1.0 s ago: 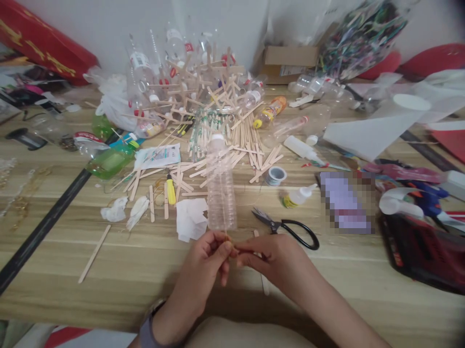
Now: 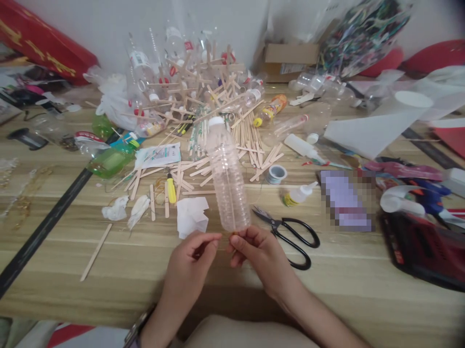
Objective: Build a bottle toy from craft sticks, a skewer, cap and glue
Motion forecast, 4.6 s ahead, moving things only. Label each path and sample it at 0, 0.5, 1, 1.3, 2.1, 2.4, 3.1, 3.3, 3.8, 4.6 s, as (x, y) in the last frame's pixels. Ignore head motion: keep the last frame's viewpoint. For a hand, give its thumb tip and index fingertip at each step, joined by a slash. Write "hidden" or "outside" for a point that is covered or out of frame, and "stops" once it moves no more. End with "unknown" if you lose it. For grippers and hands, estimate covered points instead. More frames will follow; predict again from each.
clear plastic bottle with white cap and attached skewer: (227, 177) (221, 176) (213, 190) (221, 188) (233, 193) (221, 192) (227, 189) (244, 184) (247, 185) (235, 182)
yellow rubber band: (235, 235) (233, 237) (231, 238) (234, 238) (240, 257) (235, 244) (235, 239) (237, 234) (234, 228) (233, 232)
left hand: (218, 241)/(221, 240) (236, 249)/(237, 255) (239, 237)/(235, 250) (238, 239)/(232, 248) (245, 246)/(240, 259) (241, 238)/(236, 249) (237, 235)/(233, 247) (235, 245)/(233, 240) (226, 241)/(232, 245) (222, 233)/(229, 237)
right hand: (228, 235)/(231, 242) (225, 244)/(227, 253) (228, 237)/(229, 240) (238, 237)/(240, 246) (257, 259)/(243, 268) (240, 248)/(240, 265) (226, 249)/(232, 255) (227, 241)/(234, 248) (226, 228)/(231, 240) (229, 235)/(230, 246)

